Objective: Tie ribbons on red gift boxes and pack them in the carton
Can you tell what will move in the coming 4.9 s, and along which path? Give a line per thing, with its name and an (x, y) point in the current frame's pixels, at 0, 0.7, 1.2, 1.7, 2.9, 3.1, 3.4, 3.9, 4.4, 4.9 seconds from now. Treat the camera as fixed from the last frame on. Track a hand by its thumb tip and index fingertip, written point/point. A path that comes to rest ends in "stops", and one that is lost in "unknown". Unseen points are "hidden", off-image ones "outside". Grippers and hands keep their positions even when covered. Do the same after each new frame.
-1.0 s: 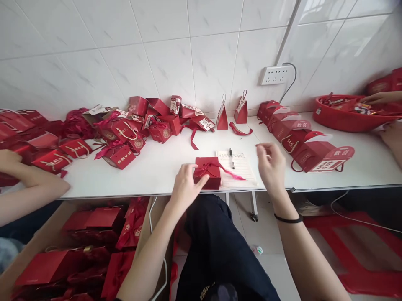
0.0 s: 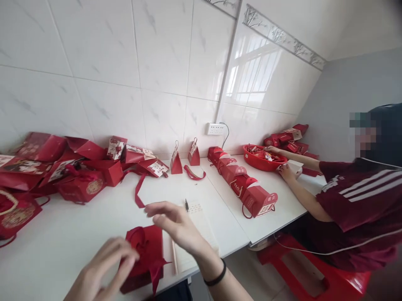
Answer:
red gift box with satin ribbon: (142, 258) (146, 266) (146, 266) (145, 271) (147, 268) (147, 268) (150, 267) (147, 266) (134, 274) (133, 277)
left hand: (132, 251)/(137, 252) (141, 249)/(149, 245) (144, 257)/(147, 258) (138, 257)/(140, 259) (144, 245)/(144, 248) (144, 246)/(144, 248) (147, 244)/(146, 247) (130, 239)/(129, 244) (83, 265)/(90, 266) (73, 278)/(77, 283)
right hand: (152, 216)/(146, 214) (154, 248)/(150, 251) (157, 248)/(156, 255) (158, 251)/(151, 255) (154, 251)/(152, 252) (158, 243)/(163, 248) (170, 229)/(172, 233) (159, 244)/(168, 248) (180, 225)/(180, 232) (154, 261)/(160, 253)

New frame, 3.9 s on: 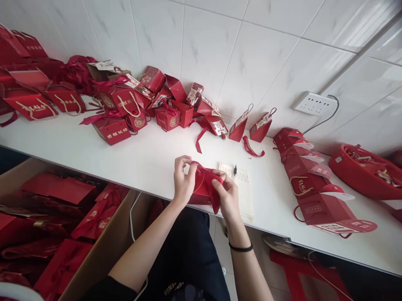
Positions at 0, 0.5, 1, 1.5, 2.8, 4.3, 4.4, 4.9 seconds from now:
red gift box with satin ribbon: (203, 186) (194, 185) (194, 186) (196, 187) (194, 201) (201, 198) (199, 199) (205, 195)
left hand: (194, 164)/(192, 166) (166, 163)/(168, 166) (164, 165)/(163, 170) (166, 167)/(161, 161) (171, 123)/(166, 138) (230, 134)/(228, 132) (229, 129)/(227, 132) (220, 123)/(216, 124)
right hand: (214, 179)/(217, 186) (233, 176)/(229, 182) (206, 187)/(210, 186) (251, 168)/(249, 173) (210, 136)/(216, 146) (221, 120)/(225, 123) (230, 120)/(233, 112) (246, 116)/(246, 127)

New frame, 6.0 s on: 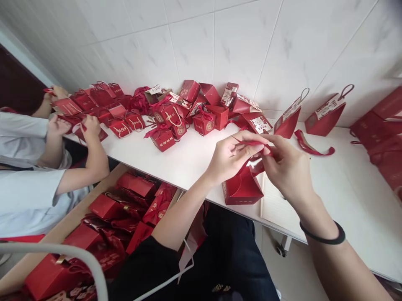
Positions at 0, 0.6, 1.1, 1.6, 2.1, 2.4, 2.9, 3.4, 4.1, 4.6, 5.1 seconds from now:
left hand: (270, 144)/(269, 146) (214, 151)/(216, 151) (195, 174)/(193, 181) (199, 174)/(193, 164) (231, 179)/(223, 187) (229, 175)/(217, 184) (221, 179)/(210, 187) (222, 183)/(220, 179) (219, 181)/(215, 183) (219, 175)/(217, 178) (223, 174)/(213, 180)
right hand: (262, 150)/(254, 140) (302, 151)/(301, 145) (312, 170)/(311, 164) (294, 176)/(307, 169) (257, 180)/(261, 188) (259, 175)/(262, 187) (261, 177)/(266, 189) (262, 178)/(265, 191) (261, 181)/(268, 194) (268, 176)/(270, 187) (260, 176)/(264, 185)

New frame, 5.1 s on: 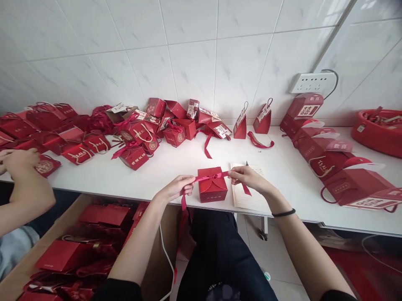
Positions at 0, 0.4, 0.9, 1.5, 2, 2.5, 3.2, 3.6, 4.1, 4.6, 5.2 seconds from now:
left hand: (198, 178)/(191, 186) (199, 183)/(191, 190) (201, 184)/(197, 187) (200, 176)/(202, 178) (210, 177)/(207, 180) (209, 172)/(215, 178) (212, 170)/(212, 169) (209, 173)/(210, 172) (208, 178)/(207, 176) (206, 174)/(206, 176) (208, 174)/(207, 176)
right hand: (226, 173)/(232, 180) (225, 183)/(227, 189) (222, 179)/(223, 181) (212, 173)/(208, 171) (211, 175)/(211, 170) (213, 173)/(211, 176) (210, 175)/(216, 173) (210, 175)/(218, 174) (211, 174)/(215, 175) stops

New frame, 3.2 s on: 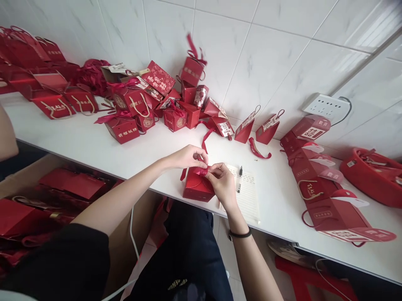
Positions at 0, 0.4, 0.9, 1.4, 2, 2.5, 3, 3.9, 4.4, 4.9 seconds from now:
red gift box with satin ribbon: (199, 184) (198, 186) (197, 185) (199, 185) (200, 185) (200, 184) (200, 179) (207, 179) (203, 183) (205, 190)
left hand: (207, 167)/(207, 165) (202, 169)/(203, 168) (200, 174)/(199, 172) (199, 169)/(198, 171) (202, 169)/(199, 172) (200, 167)/(200, 168) (199, 168)/(202, 169) (194, 179)/(198, 176) (201, 171)/(193, 180) (198, 176)/(191, 187)
right hand: (204, 171)/(210, 171) (204, 171)/(212, 172) (205, 171)/(208, 172) (207, 171)/(209, 173) (208, 171)/(208, 174) (208, 178)/(205, 175) (213, 173)/(207, 175) (226, 183)/(219, 181) (216, 171)/(224, 190) (215, 181)/(217, 185)

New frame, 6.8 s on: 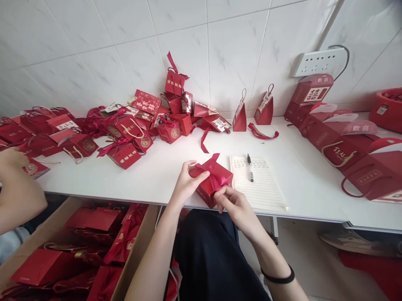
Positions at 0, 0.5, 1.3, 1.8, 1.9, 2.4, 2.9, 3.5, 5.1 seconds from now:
red gift box with satin ribbon: (213, 183) (214, 180) (215, 179) (214, 177) (215, 176) (213, 180) (217, 180) (196, 195) outside
left hand: (208, 171)/(198, 162) (213, 166)/(214, 159) (211, 159)/(212, 158) (207, 162)/(205, 157) (195, 155)/(193, 154) (200, 164)/(193, 177) (206, 169)/(201, 176) (179, 189)/(177, 184) outside
right hand: (217, 191)/(222, 204) (214, 196)/(217, 205) (208, 195)/(209, 211) (236, 197)/(234, 216) (246, 166)/(244, 185) (218, 157)/(228, 168) (227, 165)/(228, 156) (197, 216)/(211, 168) (184, 289)/(185, 255)

